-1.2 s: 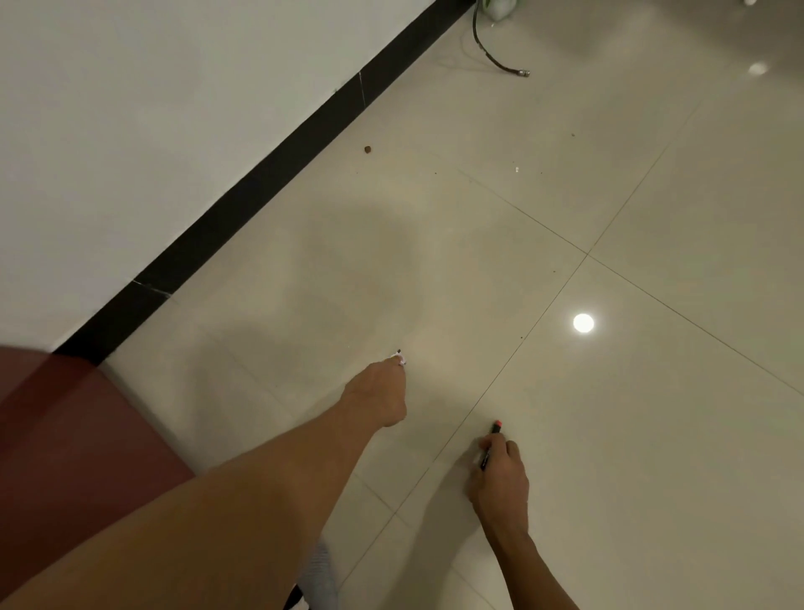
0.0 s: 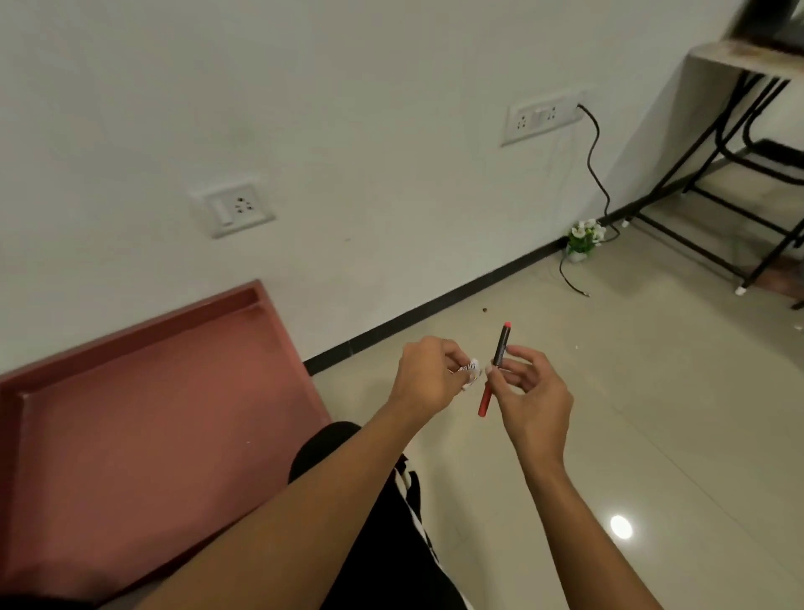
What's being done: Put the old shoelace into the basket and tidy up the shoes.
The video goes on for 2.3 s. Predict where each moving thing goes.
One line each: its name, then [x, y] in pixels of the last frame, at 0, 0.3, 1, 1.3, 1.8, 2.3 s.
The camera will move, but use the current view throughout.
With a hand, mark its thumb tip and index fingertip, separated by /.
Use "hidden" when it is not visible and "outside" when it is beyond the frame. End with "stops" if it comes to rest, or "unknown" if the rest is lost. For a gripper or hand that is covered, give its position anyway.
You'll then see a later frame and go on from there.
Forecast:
red and black pen: [495, 369] [438, 334] [27, 386] outside outside outside
small white sachet: [472, 370] [371, 337] outside outside outside outside
left hand: [476, 371]/[468, 368] [369, 340]/[361, 333] outside outside outside outside
right hand: [488, 369]/[507, 352] [429, 334]/[450, 306] [15, 395]/[29, 349] outside outside outside

